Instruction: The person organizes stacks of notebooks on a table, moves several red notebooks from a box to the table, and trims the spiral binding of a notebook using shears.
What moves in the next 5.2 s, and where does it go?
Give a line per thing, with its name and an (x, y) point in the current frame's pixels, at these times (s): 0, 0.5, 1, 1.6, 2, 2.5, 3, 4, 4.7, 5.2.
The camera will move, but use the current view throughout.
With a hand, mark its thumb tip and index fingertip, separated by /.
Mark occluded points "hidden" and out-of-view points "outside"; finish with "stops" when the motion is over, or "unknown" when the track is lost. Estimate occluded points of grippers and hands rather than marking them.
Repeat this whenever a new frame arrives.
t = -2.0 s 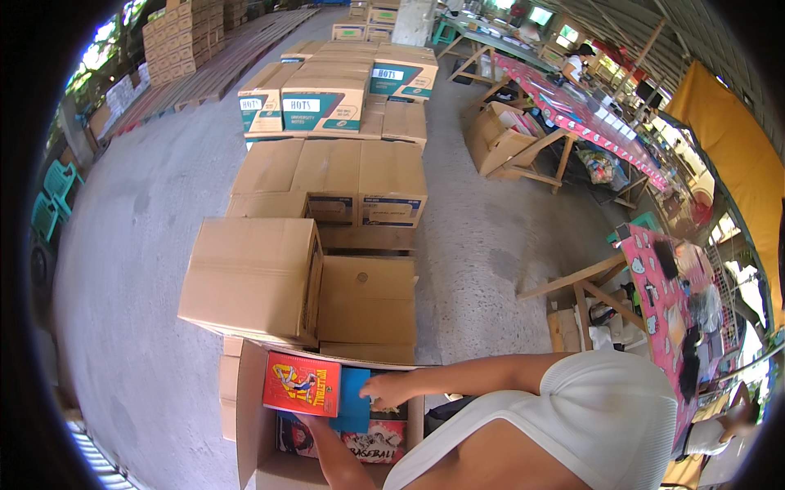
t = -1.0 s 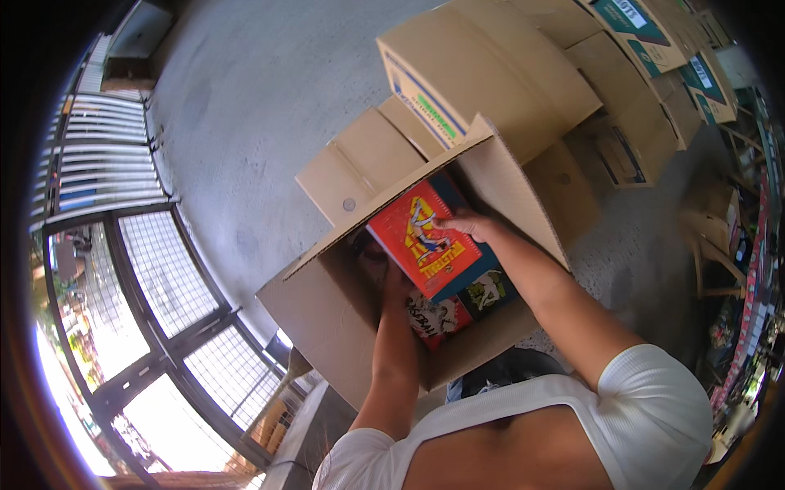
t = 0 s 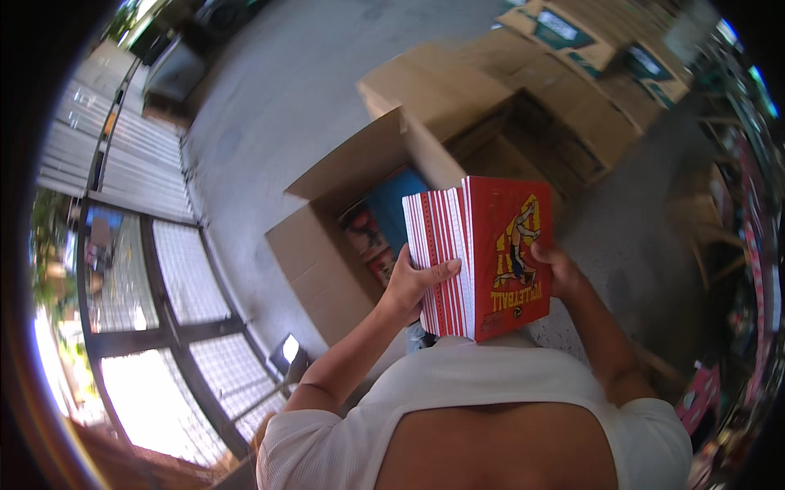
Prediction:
stack of red volleyball notebooks: (503, 256) (617, 404) (660, 387) (714, 321) (736, 303) (750, 326) (749, 379) (688, 476) stops
stack of red volleyball notebooks: (434, 261) (590, 369) (651, 341) (716, 273) (737, 264) (751, 293) (751, 339) (745, 402) (713, 472) (689, 482)
left hand: (458, 264)/(444, 245) (601, 387)/(599, 361) (660, 352)/(652, 340) (720, 283)/(713, 278) (738, 272)/(734, 268) (753, 296)/(749, 294) (756, 333)/(751, 336) (754, 394)/(748, 398) unknown
right hand: (531, 248)/(511, 239) (623, 407)/(620, 386) (659, 391)/(655, 374) (708, 330)/(702, 323) (731, 313)/(726, 307) (744, 336)/(740, 332) (737, 390)/(732, 391) (676, 483)/(670, 485) unknown

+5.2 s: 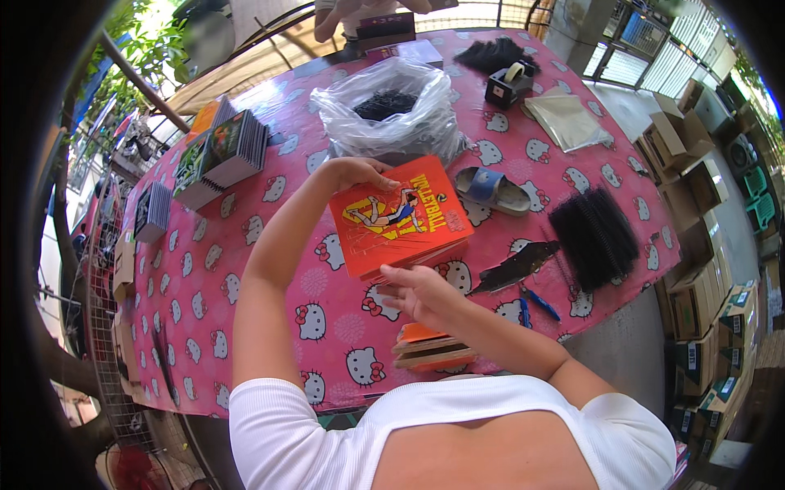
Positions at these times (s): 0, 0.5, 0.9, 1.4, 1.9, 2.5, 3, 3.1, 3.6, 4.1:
blue plastic cover: hidden hidden hidden hidden hidden (684, 143) (684, 143) (684, 143) (684, 143) (676, 160)
left hand: (396, 187)/(406, 185) (436, 183)/(438, 154) (648, 265)/(658, 225) (710, 300)/(717, 283) (729, 259)/(730, 246) (727, 203)/(722, 187) (703, 157)/(695, 147) (694, 139)/(686, 132) (671, 92)/(666, 87) (650, 78)/(646, 76)
right hand: (382, 270)/(377, 272) (522, 356)/(506, 336) (622, 384)/(615, 360) (672, 367)/(671, 352) (647, 379)/(642, 383) (698, 300)/(697, 304) (685, 233)/(684, 235) (677, 228)/(677, 228) (676, 134)/(675, 136) (661, 150)/(666, 153)

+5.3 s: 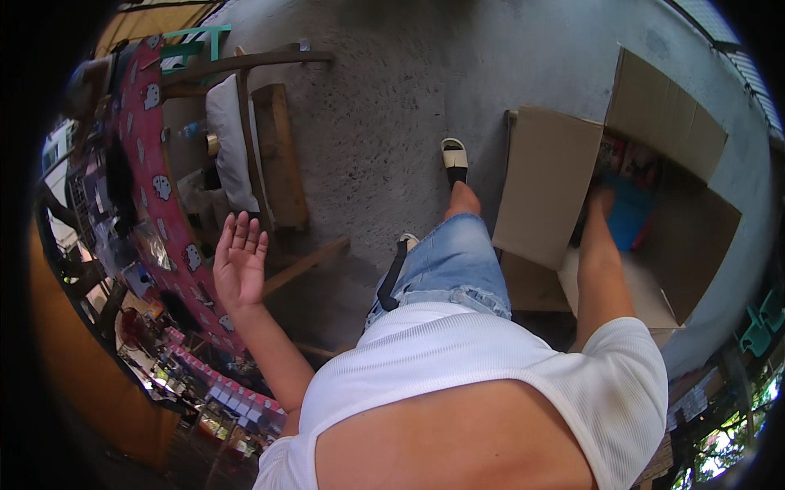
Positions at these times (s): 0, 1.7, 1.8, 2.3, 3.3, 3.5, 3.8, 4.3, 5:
blue plastic cover: (626, 213) (285, 405) (288, 413) (292, 416) (275, 405) (277, 411) stops
left hand: (223, 232)/(233, 214) (298, 420)/(299, 417) (300, 426)/(302, 421) (310, 437)/(311, 433) (328, 433)/(335, 431) (333, 432)/(340, 429) (330, 430)/(341, 425) (323, 436)/(328, 435) (333, 441)/(338, 437)
right hand: (597, 180)/(602, 187) (275, 400)/(271, 395) (276, 408)/(277, 405) (275, 415)/(276, 411) (266, 409)/(261, 407) (274, 418)/(264, 416) (305, 425)/(303, 414) (302, 425)/(302, 416) (307, 418)/(300, 416)

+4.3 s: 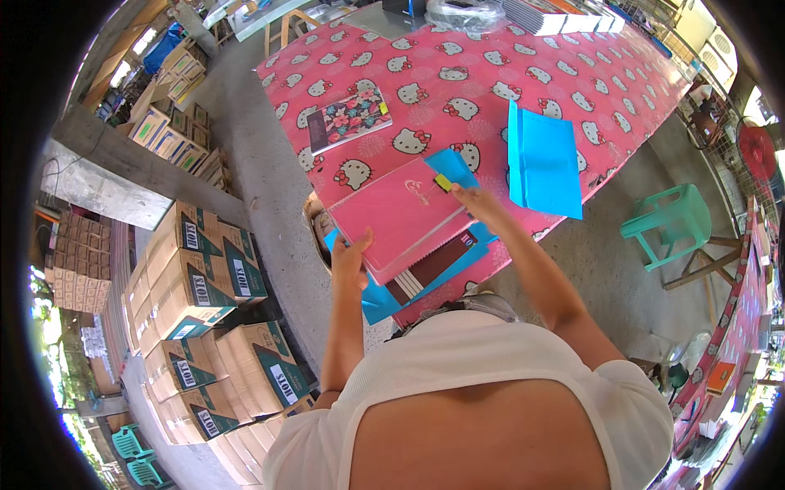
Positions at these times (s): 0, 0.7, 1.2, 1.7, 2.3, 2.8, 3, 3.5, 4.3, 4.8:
blue plastic cover: (545, 162) (545, 162) (545, 162) (545, 162) (537, 173) (531, 183) (497, 164) (453, 176) hidden hidden
blue plastic covers with brown notebook: (423, 257) (415, 238) (418, 227) (416, 235) (545, 160) (530, 177) (500, 171) (453, 185) (429, 222) (429, 230)
pink spiral notebooks: (401, 218) (349, 135) stops
left hand: (368, 227)/(358, 223) (330, 141)/(328, 145) (366, 251)/(365, 246) (371, 268)/(361, 260) (545, 205)/(536, 211) (498, 191)/(491, 191) (442, 189)/(425, 180) (401, 220)/(385, 204) (440, 209)/(419, 183) (442, 213)/(412, 187)
right hand: (449, 187)/(459, 204) (446, 227)/(466, 201) (460, 203)/(479, 180) (456, 218)/(464, 196) (548, 130)/(539, 109) (546, 149)/(544, 138) (540, 155)/(541, 143) (502, 185)/(503, 171) (466, 203)/(476, 183) (439, 189)/(452, 156)

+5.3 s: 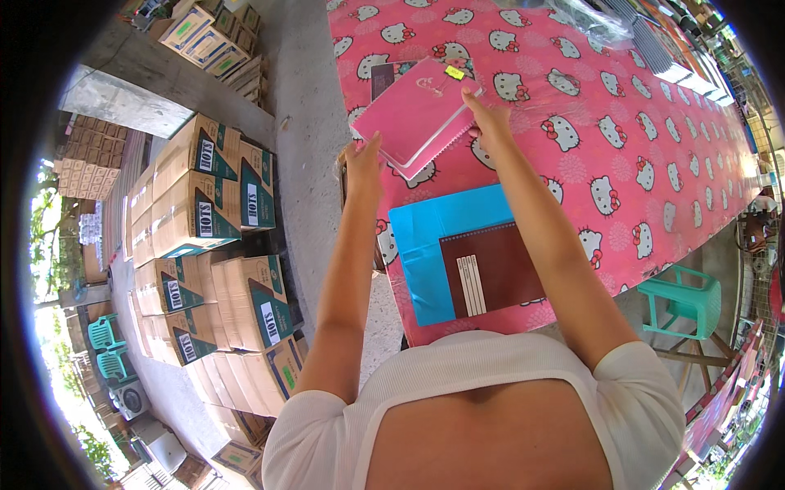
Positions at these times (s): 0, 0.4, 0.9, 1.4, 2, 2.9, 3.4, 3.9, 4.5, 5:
pink spiral notebooks: (416, 116) (422, 129) (437, 134) (480, 241) (552, 394) hidden hidden hidden hidden hidden
left hand: (374, 136)/(364, 139) (378, 133)/(371, 134) (374, 141)/(352, 132) (431, 233)/(396, 217) (642, 368)/(668, 316) unknown
right hand: (462, 90)/(481, 103) (470, 114)/(480, 119) (505, 140)/(515, 137) (526, 247)/(551, 232) (568, 359)/(587, 355) outside outside outside outside outside

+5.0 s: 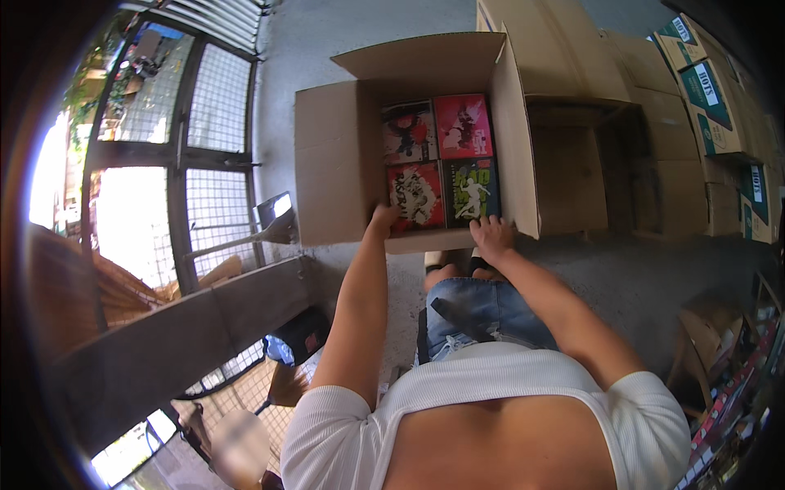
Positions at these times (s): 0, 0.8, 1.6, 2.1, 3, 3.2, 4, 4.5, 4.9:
stack of red baseball notebooks: (415, 196) (418, 190) (421, 186) (410, 186) (593, 371) (600, 389) (588, 371) (582, 358) (566, 360)
left hand: (405, 205)/(400, 206) (424, 207)/(419, 205) (433, 195)/(424, 193) (388, 198)/(401, 188) (416, 180)/(424, 183) (423, 190)/(415, 194) (424, 199)/(418, 197) (423, 195)/(419, 191) (419, 190)/(414, 193)
right hand: (482, 234)/(477, 227) (483, 242)/(481, 237) (487, 244)/(484, 236) (469, 196)/(466, 187) (589, 356)/(605, 319) (586, 387)/(610, 351) (560, 346)/(574, 311) (571, 340)/(583, 306) (572, 347)/(586, 312)

